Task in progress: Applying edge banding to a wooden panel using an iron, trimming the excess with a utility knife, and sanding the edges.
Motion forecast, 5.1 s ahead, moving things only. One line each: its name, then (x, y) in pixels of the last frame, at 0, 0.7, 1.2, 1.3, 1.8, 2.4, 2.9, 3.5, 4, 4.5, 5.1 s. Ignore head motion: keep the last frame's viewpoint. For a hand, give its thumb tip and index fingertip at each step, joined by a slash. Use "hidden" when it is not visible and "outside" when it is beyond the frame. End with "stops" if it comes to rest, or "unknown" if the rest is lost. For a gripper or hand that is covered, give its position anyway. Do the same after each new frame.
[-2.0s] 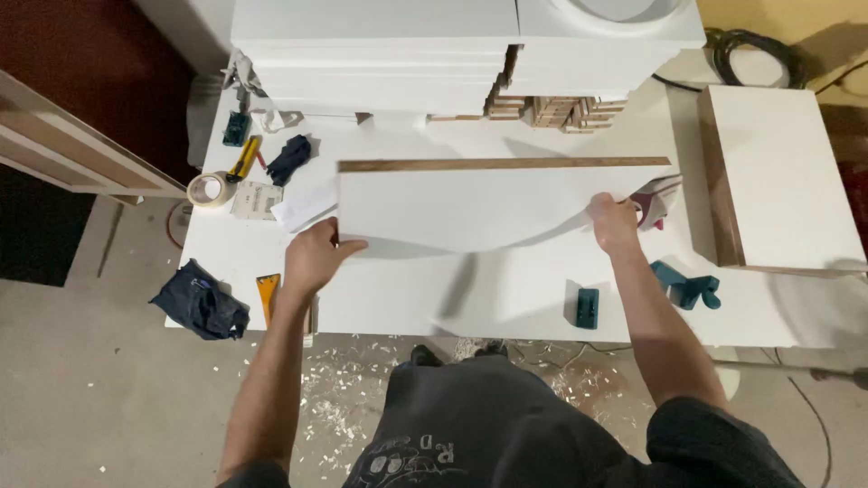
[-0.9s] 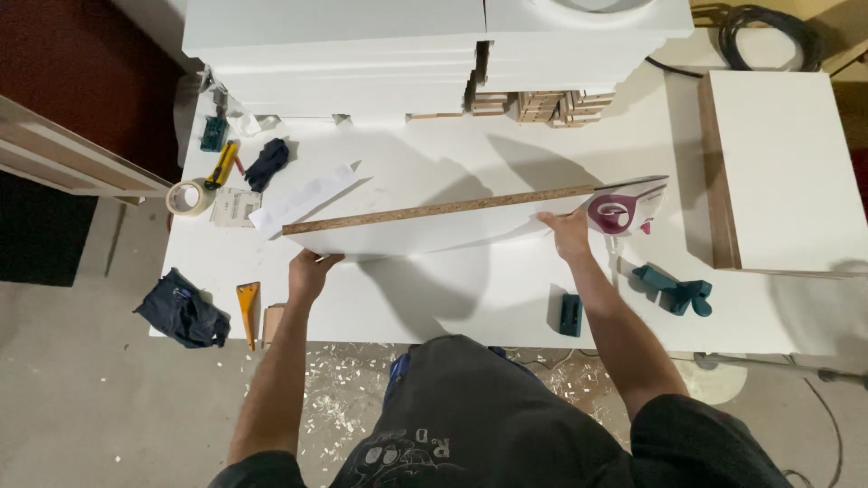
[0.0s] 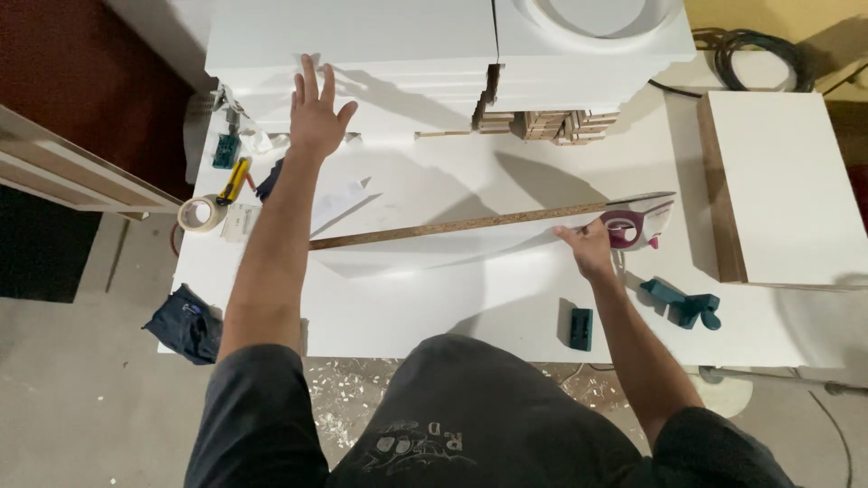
white edge banding strip: hidden hidden hidden hidden hidden (569, 34) (562, 30) (483, 267) (488, 279) (454, 232) (453, 232)
left hand: (353, 101)/(327, 66) (367, 124)/(339, 82) (516, 324)/(519, 289) (537, 341)/(537, 284) (539, 377)/(549, 277) (430, 278)/(432, 263) (425, 284)/(425, 269) (434, 276)/(448, 267) (377, 304)/(380, 300) (310, 253)/(309, 242) (307, 250)/(304, 244)
right hand: (554, 227)/(565, 215) (554, 231)/(565, 227) (526, 279)/(495, 289) (523, 275)/(471, 281) (552, 260)/(529, 206) (602, 45)/(601, 41) (596, 23)/(597, 30) (539, 262)/(523, 253) (607, 257)/(601, 249) (602, 211)/(600, 202) (598, 210)/(597, 206)

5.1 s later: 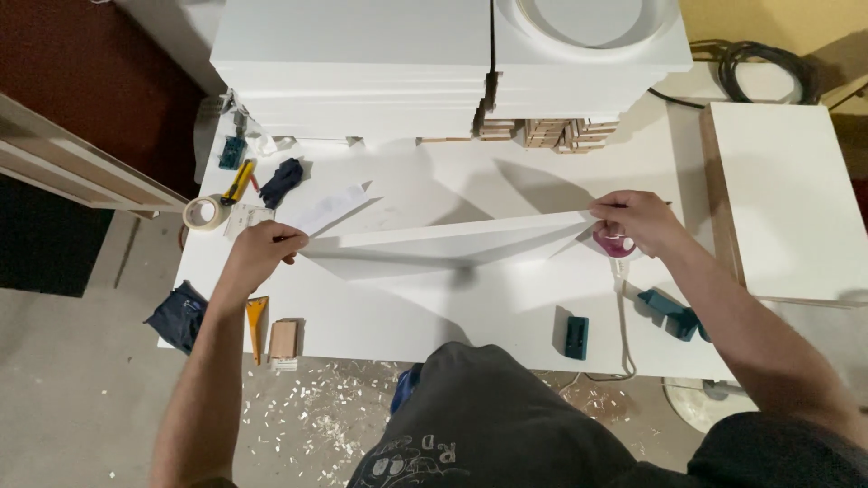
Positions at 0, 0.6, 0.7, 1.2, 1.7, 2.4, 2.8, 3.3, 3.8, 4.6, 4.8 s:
folded printed paper sheet: (325, 209) (325, 209) (325, 209) (325, 209) (324, 207) (450, 214) (479, 229) (498, 218) (494, 220) (521, 222) (534, 218)
left hand: (303, 243)/(301, 236) (303, 241)/(299, 237) (304, 240)/(300, 235) (302, 239)/(299, 235) (317, 256)/(326, 235) (414, 203)/(428, 206) (456, 212)/(460, 213) (481, 235)/(490, 215) (478, 234)/(499, 204) (508, 229)/(514, 224) (524, 228)/(531, 221)

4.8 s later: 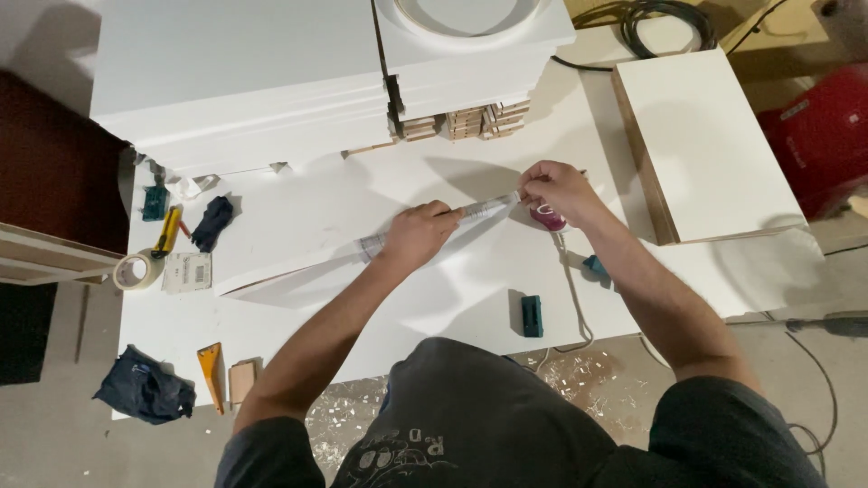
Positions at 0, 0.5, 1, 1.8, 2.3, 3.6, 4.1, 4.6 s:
folded printed paper sheet: (454, 216) (452, 216) (433, 224) (440, 222) (437, 221) (440, 236) stops
purple and white clothes iron: (549, 216) (549, 216) (549, 216) (549, 216) (571, 179) (506, 199) (436, 220) (416, 226)
left hand: (454, 224)/(459, 217) (446, 227)/(451, 222) (384, 247)/(389, 243) (439, 226)/(441, 226) (438, 225)/(440, 226) (389, 249)/(391, 242) (356, 257)/(359, 252) (354, 254)/(357, 251)
right hand: (526, 189)/(522, 186) (507, 208)/(507, 201) (511, 211)/(509, 201) (581, 237)/(592, 214) (576, 190)/(595, 184) (479, 191)/(510, 178) (407, 213)/(442, 200) (384, 219)/(421, 202)

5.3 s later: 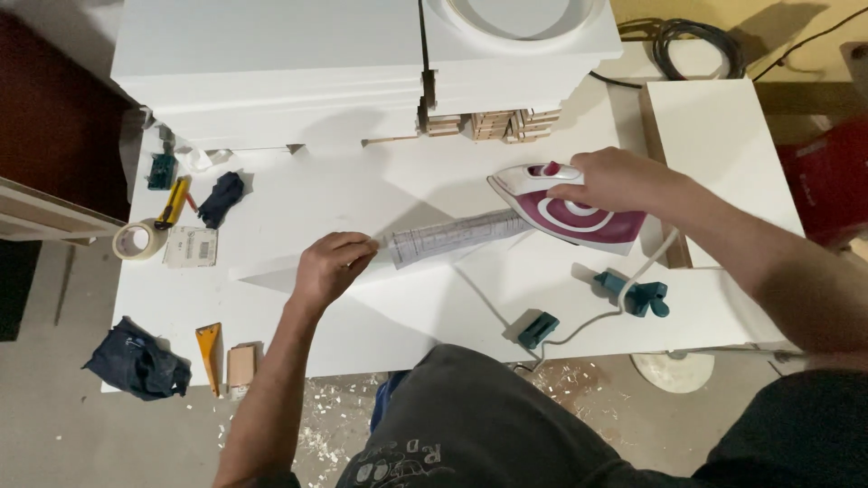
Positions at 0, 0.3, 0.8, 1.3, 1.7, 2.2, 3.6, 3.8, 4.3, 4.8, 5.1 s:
folded printed paper sheet: (454, 236) (454, 236) (454, 236) (454, 236) (454, 236) (454, 236) (454, 236) (454, 236) (454, 236) (437, 247) (391, 256)
purple and white clothes iron: (572, 206) (563, 210) (493, 221) (434, 234) (487, 224) (582, 207) (496, 223) (547, 210) (534, 214) (478, 224) (421, 237)
left hand: (371, 250)/(375, 251) (371, 252)/(377, 250) (370, 254)/(374, 250) (370, 253)/(375, 249) (369, 253)/(374, 251) (368, 252)/(372, 251) (368, 254)/(372, 254) (368, 253)/(371, 254) (369, 254)/(372, 254) (396, 259)/(394, 266) (354, 269)/(352, 276)
right hand: (548, 198)/(580, 188) (540, 199)/(570, 188) (466, 212)/(499, 201) (404, 225)/(442, 208) (457, 217)/(494, 201) (559, 195)/(592, 186) (469, 216)/(503, 197) (523, 202)/(554, 188) (506, 205)/(539, 192) (449, 215)/(483, 203) (389, 227)/(430, 214)

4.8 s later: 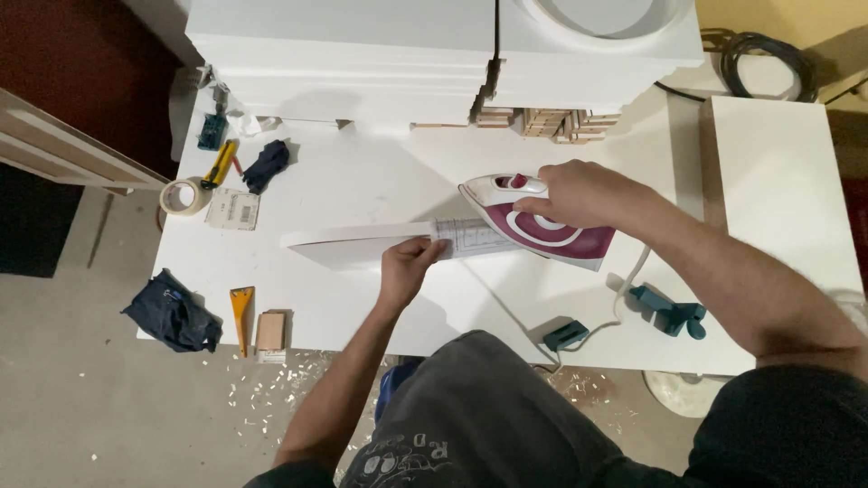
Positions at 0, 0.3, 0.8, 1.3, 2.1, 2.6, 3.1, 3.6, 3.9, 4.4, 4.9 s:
white edge banding strip: (429, 229) (429, 229) (429, 229) (446, 230) (417, 232) (423, 234) (417, 230) (419, 234) (412, 232) (426, 233) (426, 233)
folded printed paper sheet: (477, 239) (435, 242) (308, 263) (308, 263) (308, 263) (308, 263) (308, 263) (308, 263) (308, 263) (337, 255) (266, 256)
purple and white clothes iron: (542, 220) (484, 225) (396, 229) (361, 235) (411, 239) (381, 241) (428, 238) (371, 240) (443, 237) (440, 239) (371, 240)
left hand: (444, 245)/(440, 252) (402, 249)/(399, 256) (320, 250)/(315, 251) (308, 249)/(311, 244) (305, 249)/(309, 246) (306, 249)/(307, 250) (307, 247)/(308, 248) (307, 249)/(308, 249) (306, 247)/(308, 245) (335, 254)/(335, 259) (284, 261)/(285, 255)
right hand: (518, 206)/(550, 198) (458, 212)/(496, 204) (369, 214)/(411, 203) (333, 223)/(376, 207) (381, 216)/(420, 217) (352, 223)/(395, 214) (404, 211)/(443, 215) (338, 220)/(384, 213) (413, 215)/(460, 216) (418, 213)/(455, 217) (342, 217)/(390, 215)

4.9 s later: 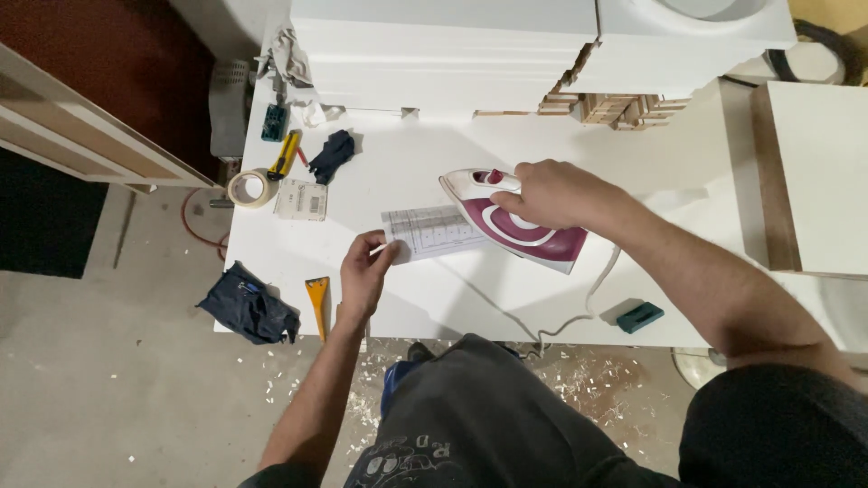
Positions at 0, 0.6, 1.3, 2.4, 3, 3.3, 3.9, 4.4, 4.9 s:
folded printed paper sheet: (441, 233) (383, 250) (390, 241) (378, 255) (405, 245) (461, 242) (648, 218) (712, 207) (717, 203)
purple and white clothes iron: (517, 218) (423, 223) (446, 222) (406, 224) (460, 228) (509, 226) (658, 204) (752, 191) (759, 192)
left hand: (396, 246)/(392, 240) (379, 251)/(398, 239) (381, 254)/(400, 239) (380, 256)/(395, 247) (419, 247)/(422, 248) (455, 243)/(457, 247) (578, 221)/(573, 225) stops
right hand: (496, 195)/(529, 194) (394, 205)/(430, 195) (420, 204)/(453, 197) (379, 210)/(415, 199) (436, 209)/(472, 199) (488, 207)/(519, 197) (643, 181)/(662, 177) (741, 173)/(758, 171) (748, 174)/(766, 174)

